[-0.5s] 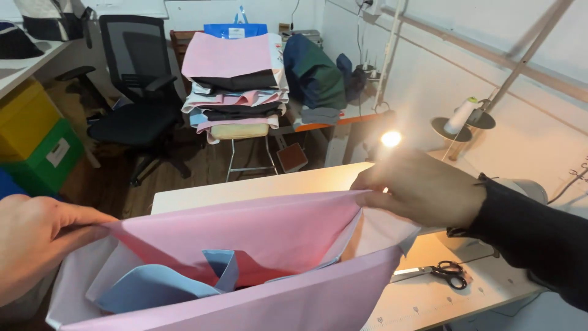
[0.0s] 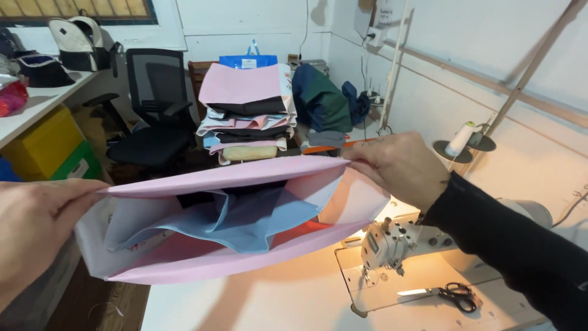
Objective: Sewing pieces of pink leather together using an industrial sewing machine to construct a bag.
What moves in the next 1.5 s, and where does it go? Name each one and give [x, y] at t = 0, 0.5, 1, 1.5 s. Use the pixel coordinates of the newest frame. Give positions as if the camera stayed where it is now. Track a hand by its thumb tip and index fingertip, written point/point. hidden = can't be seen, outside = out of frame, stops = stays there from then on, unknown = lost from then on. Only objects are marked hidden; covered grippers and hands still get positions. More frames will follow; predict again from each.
pink leather bag with blue lining: [234, 219] [225, 255] [247, 251] [218, 242]
left hand: [102, 199]/[104, 190] [100, 240]/[107, 222] [185, 218]/[191, 209] [84, 312]/[89, 294]
right hand: [350, 164]/[347, 156] [354, 206]/[362, 192] [350, 193]/[367, 190] [348, 254]/[348, 237]

